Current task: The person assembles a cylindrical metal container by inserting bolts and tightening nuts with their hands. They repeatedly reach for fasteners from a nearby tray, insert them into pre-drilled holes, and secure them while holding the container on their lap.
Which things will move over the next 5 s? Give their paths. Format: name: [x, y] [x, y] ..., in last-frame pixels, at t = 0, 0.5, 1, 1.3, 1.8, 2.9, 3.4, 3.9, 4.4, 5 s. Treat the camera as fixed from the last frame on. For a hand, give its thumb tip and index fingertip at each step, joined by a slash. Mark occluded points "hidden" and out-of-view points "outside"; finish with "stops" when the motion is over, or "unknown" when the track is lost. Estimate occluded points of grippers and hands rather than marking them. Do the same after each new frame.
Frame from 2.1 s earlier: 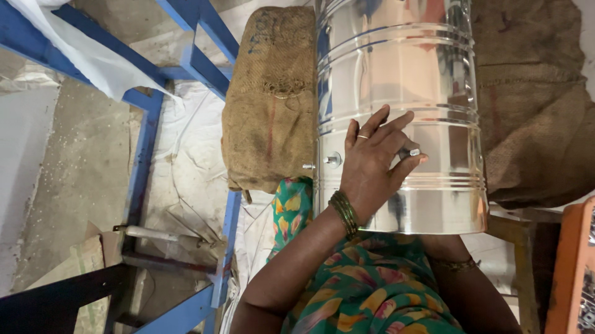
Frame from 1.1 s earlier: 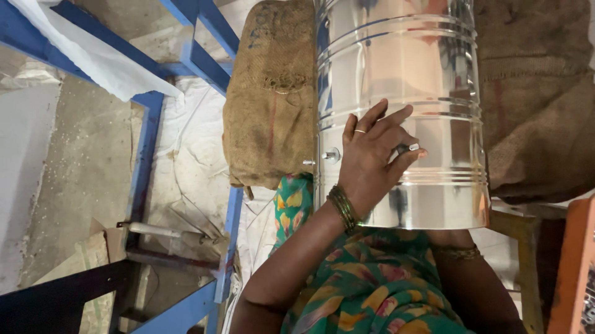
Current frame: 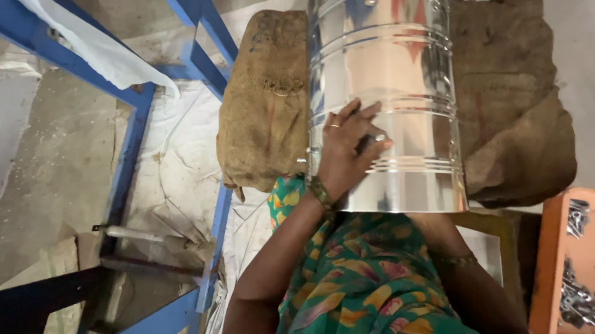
shiny ribbed steel drum: [383, 95] [360, 94] [381, 105] [395, 104] [403, 101] [430, 100] [434, 97] [433, 96] [431, 97] [426, 102]
steel eye bolt: [378, 138] [322, 139] [312, 151] [312, 145] [312, 136] stops
left hand: [387, 145]/[379, 135] [331, 142]/[326, 137] [324, 151]/[321, 149] [372, 153]/[376, 139] [420, 150]/[426, 136] [419, 153]/[412, 153] [417, 147]/[410, 148] [414, 147]/[409, 147] [413, 147]/[407, 147] [414, 147]/[412, 138]
right hand: [402, 169]/[387, 166] [429, 197]/[447, 175] [457, 212]/[466, 177] [449, 216]/[472, 174] [464, 195]/[478, 163] [580, 233]/[591, 230] [594, 242]/outside outside [572, 237]/[584, 230] outside/[594, 215]

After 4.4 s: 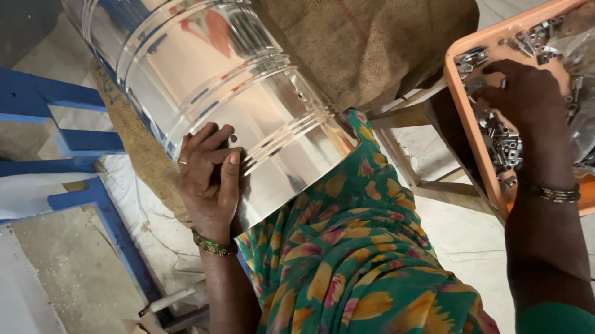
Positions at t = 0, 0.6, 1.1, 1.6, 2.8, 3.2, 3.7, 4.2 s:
shiny ribbed steel drum: [214, 95] [211, 105] [173, 133] [166, 138] [162, 145] [161, 147] [158, 147] [156, 131]
steel eye bolt: hidden hidden [257, 131] [244, 137] [221, 123] [205, 147] [212, 146] [200, 143]
flat metal washer: hidden [462, 74] [230, 148] [208, 148] [220, 131] [205, 153] [209, 147] [194, 146]
left hand: [237, 150]/[236, 152] [237, 151]/[231, 143] [223, 159]/[215, 153] [205, 154]/[195, 144] [173, 154]/[181, 141] [173, 158]/[182, 144] [173, 157]/[181, 143] [212, 140]/[185, 130]
right hand: [480, 92]/[489, 76] [464, 68]/[463, 75] [242, 141]/[241, 137] [253, 135]/[245, 122] [227, 124]/[222, 120] [210, 143]/[199, 137] [211, 136]/[201, 138] [201, 112]/[190, 97]

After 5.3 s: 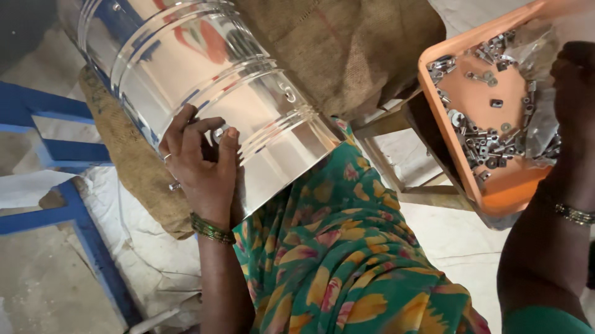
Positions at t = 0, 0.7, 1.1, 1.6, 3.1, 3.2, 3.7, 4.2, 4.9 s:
shiny ribbed steel drum: [200, 93] [202, 103] [177, 117] [162, 130] [168, 111] [166, 114] [163, 113] [180, 103] [185, 102]
steel eye bolt: [220, 134] [215, 137] [207, 139] [190, 146] [180, 157] [181, 158] [179, 155] [186, 150] [199, 148]
small metal nut: hidden hidden [481, 102] [282, 165] hidden hidden hidden hidden hidden
left hand: [232, 133]/[217, 124] [228, 135]/[211, 127] [220, 141]/[202, 132] [203, 147]/[187, 143] [191, 160]/[179, 153] [191, 159]/[178, 153] [189, 158]/[178, 151] [197, 154]/[183, 146] [209, 153]/[197, 146]
right hand: [562, 73]/[561, 59] [513, 97]/[512, 90] [476, 99]/[474, 91] [287, 166]/[281, 160] [256, 119]/[240, 117] [256, 121]/[239, 117] [254, 120]/[235, 118] [276, 131]/[262, 129] [276, 133]/[263, 130]

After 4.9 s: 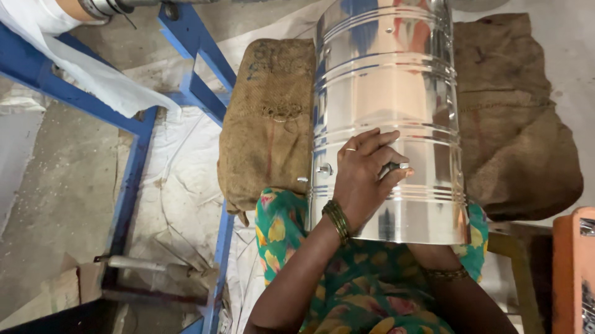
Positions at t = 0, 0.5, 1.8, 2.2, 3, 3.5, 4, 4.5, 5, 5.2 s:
steel eye bolt: [402, 166] [401, 164] [398, 165] [399, 164] [400, 164] [400, 166] [400, 164] [401, 165] [400, 166] [388, 165]
left hand: [408, 175]/[402, 163] [407, 173]/[400, 161] [408, 170]/[396, 158] [409, 170]/[394, 160] [410, 170]/[395, 163] [410, 171]/[395, 161] [410, 171]/[396, 164] [411, 172]/[396, 165] [409, 172]/[398, 166] [396, 170]/[384, 163]
right hand: [418, 189]/[402, 179] [415, 191]/[400, 182] [412, 186]/[397, 180] [413, 185]/[397, 180] [414, 185]/[398, 180] [414, 185]/[397, 182] [414, 185]/[397, 183] [416, 186]/[398, 185] [419, 187]/[401, 187] [409, 192]/[392, 192]

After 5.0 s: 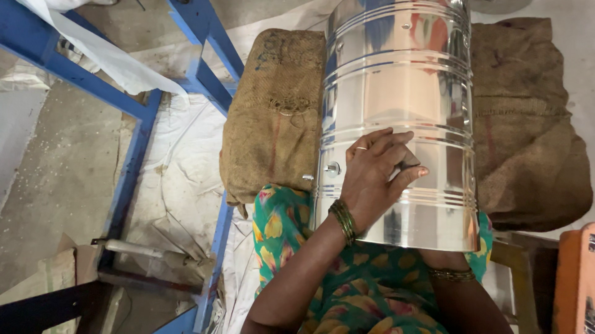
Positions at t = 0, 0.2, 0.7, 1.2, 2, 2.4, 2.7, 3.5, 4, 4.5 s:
shiny ribbed steel drum: [397, 122] [392, 123] [376, 131] [385, 126] [411, 138] [435, 137] [443, 132] [459, 129] [473, 127] [479, 125]
steel eye bolt: [413, 167] [401, 165] [336, 160] [325, 138] stops
left hand: [423, 174]/[411, 167] [409, 171]/[397, 162] [346, 163]/[331, 142] [339, 152]/[338, 132] [398, 207]/[398, 170] [420, 209]/[428, 185] [422, 270]/[415, 186] [409, 218]/[443, 166] [424, 198]/[451, 150] [430, 185]/[463, 155]
right hand: [428, 189]/[409, 188] [418, 194]/[400, 192] [421, 252]/[428, 254] [471, 211]/[472, 189] [482, 232]/[499, 199] [499, 269]/[512, 225] outside outside outside outside

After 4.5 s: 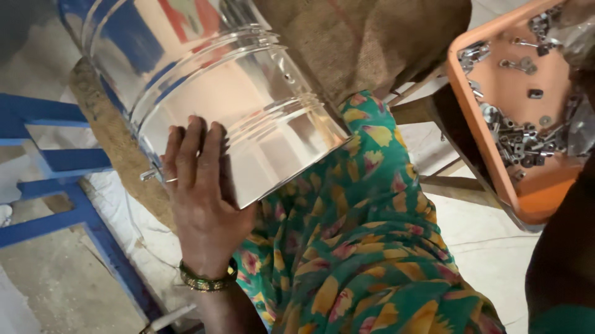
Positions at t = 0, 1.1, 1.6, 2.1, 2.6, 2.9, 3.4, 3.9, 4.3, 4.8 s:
shiny ribbed steel drum: [206, 76] [195, 74] [186, 85] [143, 124] [129, 138] [132, 139] [131, 139] [131, 137] [125, 143] [122, 148]
steel eye bolt: hidden hidden [525, 85] [232, 153] [177, 182] [170, 189] [166, 186] [155, 196] [160, 181] [156, 138]
flat metal washer: hidden [499, 103] [495, 90] [214, 176] [180, 183] [180, 191] [168, 185] [159, 191] [159, 184] [157, 145]
left hand: [230, 163]/[215, 122] [232, 176]/[204, 132] [265, 194]/[200, 137] [213, 196]/[199, 191] [181, 193]/[169, 193] [187, 195]/[176, 192] [173, 188]/[169, 185] [165, 187]/[162, 186] [156, 190]/[156, 186] [158, 230]/[173, 215]
right hand: [550, 65]/[555, 53] [504, 104]/[508, 102] [504, 90]/[502, 85] [226, 164]/[218, 153] [184, 176]/[159, 170] [176, 184]/[156, 177] [170, 179]/[156, 175] [159, 191]/[139, 186] [165, 177]/[144, 172] [165, 134]/[146, 128]

